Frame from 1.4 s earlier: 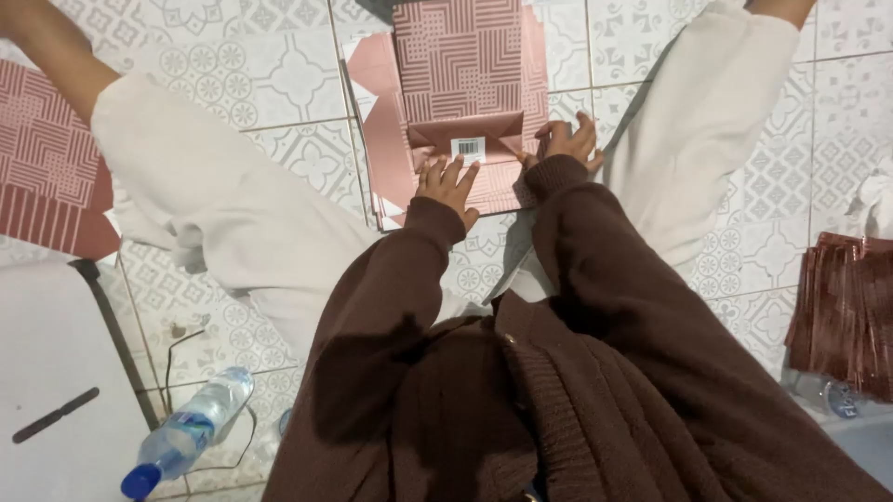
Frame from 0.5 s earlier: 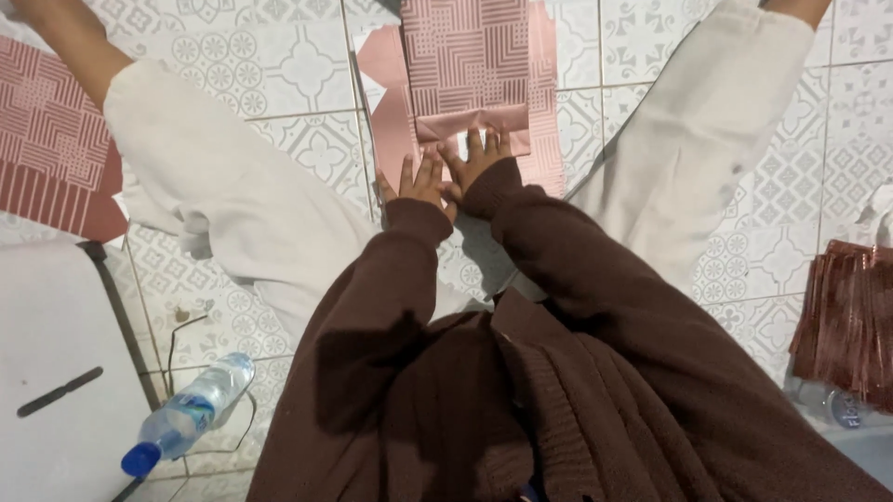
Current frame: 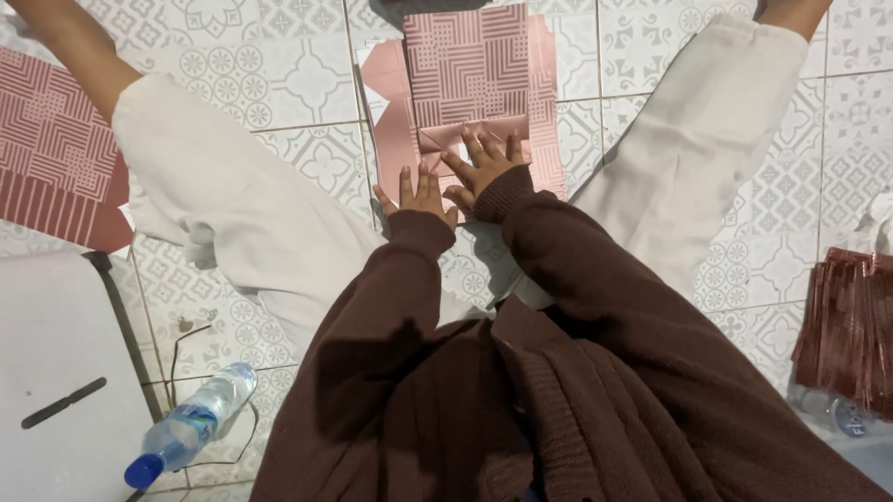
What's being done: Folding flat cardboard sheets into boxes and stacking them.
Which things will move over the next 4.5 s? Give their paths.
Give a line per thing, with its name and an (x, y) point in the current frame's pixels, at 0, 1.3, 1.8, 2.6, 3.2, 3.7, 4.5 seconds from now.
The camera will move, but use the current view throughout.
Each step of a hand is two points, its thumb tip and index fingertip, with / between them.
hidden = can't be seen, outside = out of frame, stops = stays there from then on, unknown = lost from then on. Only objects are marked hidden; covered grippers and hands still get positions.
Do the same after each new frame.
left hand: (452, 207)/(433, 175) (436, 160)/(430, 137) (449, 162)/(435, 130) (446, 169)/(437, 129) (445, 166)/(454, 142) (455, 167)/(456, 140) (459, 185)/(467, 152)
right hand: (441, 187)/(446, 156) (454, 173)/(448, 149) (459, 177)/(455, 139) (463, 167)/(464, 127) (473, 165)/(472, 125) (495, 167)/(497, 122) (515, 175)/(512, 168)

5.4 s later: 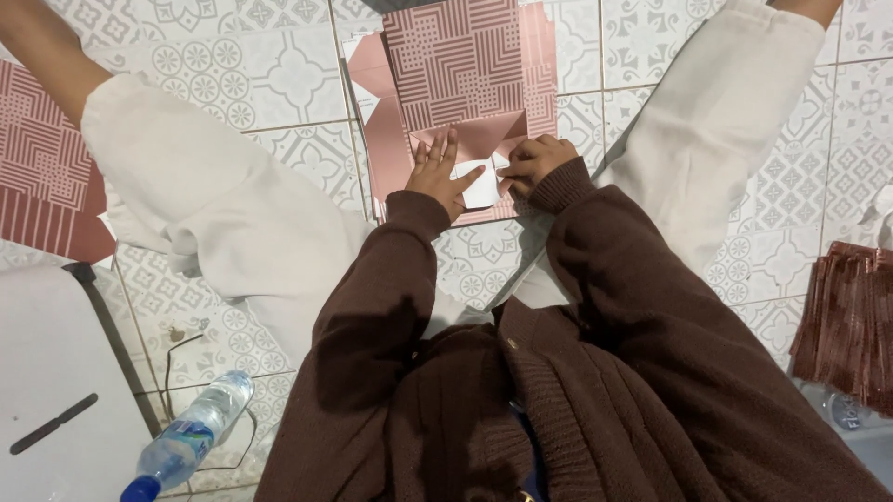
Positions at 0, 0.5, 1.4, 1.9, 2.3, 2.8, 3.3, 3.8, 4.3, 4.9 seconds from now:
left hand: (460, 198)/(483, 169) (461, 199)/(485, 170) (460, 165)/(455, 148) (462, 168)/(472, 164) (462, 184)/(472, 168) (460, 186)/(470, 169) (460, 188)/(469, 168) (456, 190)/(468, 170) (456, 189)/(468, 170) (467, 217)/(432, 172)
right hand: (511, 181)/(506, 174) (512, 177)/(507, 173) (503, 162)/(512, 152) (504, 163)/(513, 153) (504, 161)/(512, 153) (501, 161)/(511, 152) (488, 168)/(513, 142) (526, 160)/(557, 133) (483, 170)/(533, 121) (466, 175)/(516, 113)

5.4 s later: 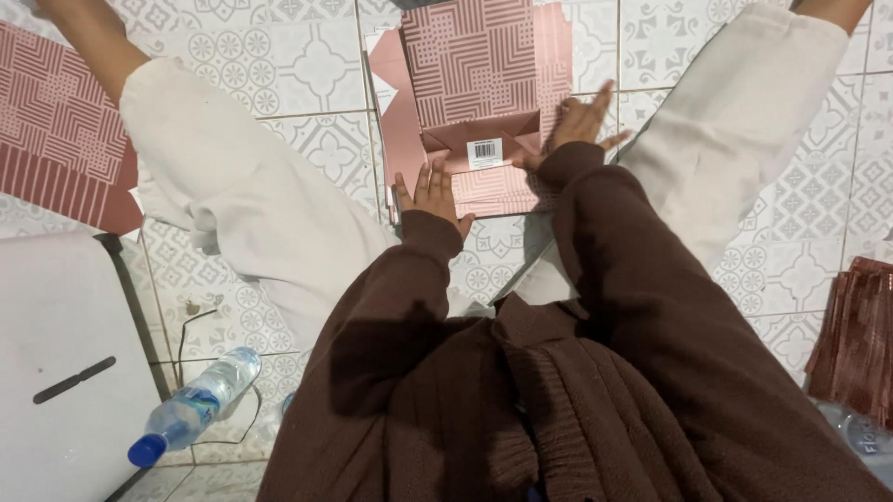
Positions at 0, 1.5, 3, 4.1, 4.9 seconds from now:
left hand: (474, 215)/(446, 168) (468, 218)/(447, 174) (488, 202)/(460, 159) (466, 168)/(457, 136) (434, 172)/(436, 127)
right hand: (511, 153)/(570, 107) (536, 156)/(581, 99) (492, 173)/(482, 143) (479, 171)/(485, 140) (512, 170)/(497, 138)

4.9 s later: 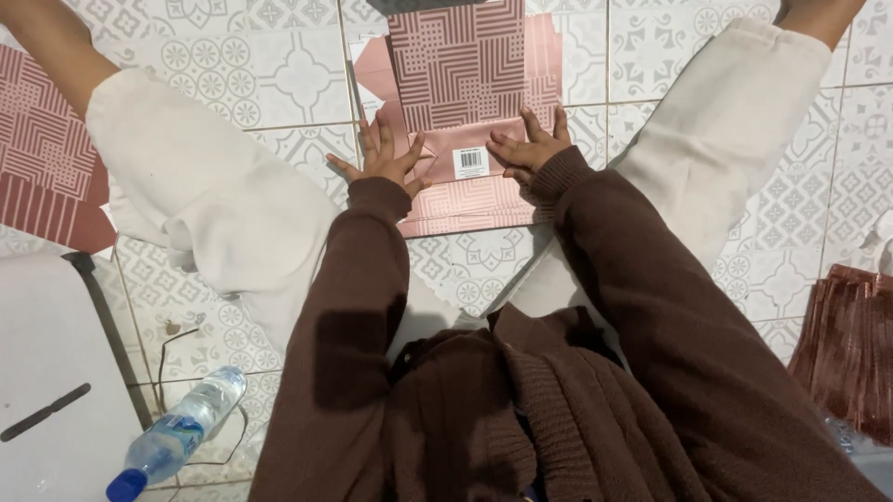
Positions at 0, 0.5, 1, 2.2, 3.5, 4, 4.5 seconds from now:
pink patterned folded box with barcode: (459, 92) (460, 91) (462, 93) outside outside outside outside
left hand: (420, 181)/(422, 135) (431, 175)/(423, 135) (426, 180)/(425, 135) outside outside outside outside
right hand: (499, 178)/(484, 146) (504, 169)/(487, 139) (507, 176)/(499, 123) (520, 9)/outside outside outside outside

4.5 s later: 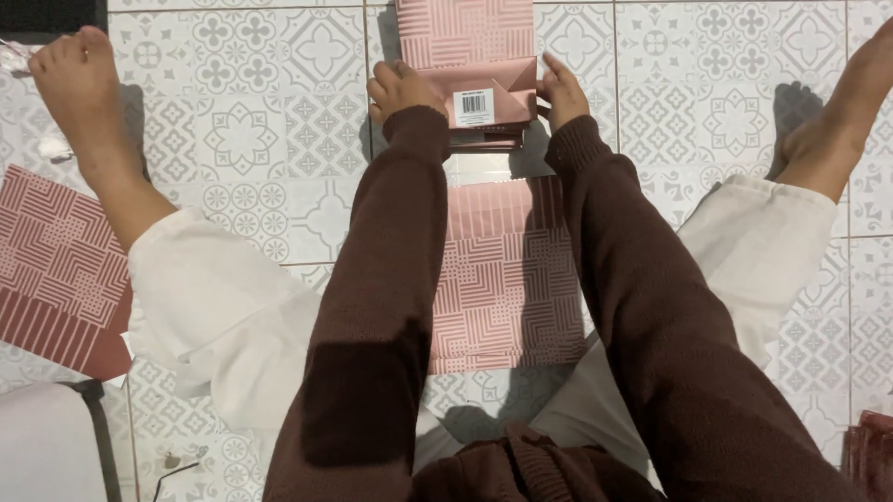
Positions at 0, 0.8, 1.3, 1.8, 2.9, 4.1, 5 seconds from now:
pink patterned folded box with barcode: (467, 50) (469, 45) (486, 83) stops
pink patterned cardboard sheet: (495, 275) (495, 275) (495, 275) (503, 302) (508, 318) (507, 353) (497, 361)
left hand: (429, 94)/(397, 65) (434, 85)/(395, 51) (379, 115)/(327, 84) (435, 299)/(413, 267) (427, 313)/(404, 285) (421, 299)/(387, 283) (373, 322)/(329, 264)
right hand: (550, 73)/(545, 54) (518, 92)/(540, 59) (587, 132)/(608, 107) (558, 312)/(586, 286) (564, 318)/(577, 297) (600, 281)/(559, 279) (605, 274)/(583, 272)

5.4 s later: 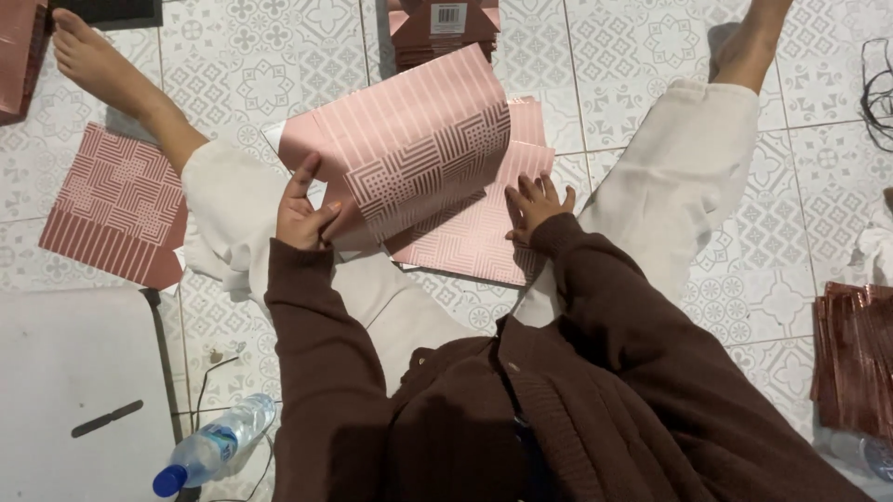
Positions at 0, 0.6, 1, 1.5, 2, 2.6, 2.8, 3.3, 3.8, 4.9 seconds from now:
pink patterned cardboard sheet: (402, 151) (457, 184) (471, 186) (466, 192) (473, 198) (489, 201) (490, 204) (499, 211) (506, 215) (473, 222)
pink patterned cardboard sheet: (474, 223) (471, 115) stops
left hand: (336, 203)/(305, 157) (379, 218)/(365, 169) (397, 199)/(386, 171) (389, 196)/(380, 177) (405, 204)/(396, 189) (491, 199)/(491, 184) (491, 197)/(490, 188) (499, 197)/(494, 196) (505, 201)/(499, 203) (431, 199)/(419, 200)
right hand: (506, 237)/(508, 190) (564, 123)/(558, 120) (550, 185)/(566, 155) (556, 185)/(565, 174) (555, 184)/(558, 183) (555, 187)/(557, 188) (554, 188)/(557, 189) (533, 197)/(536, 195) stops

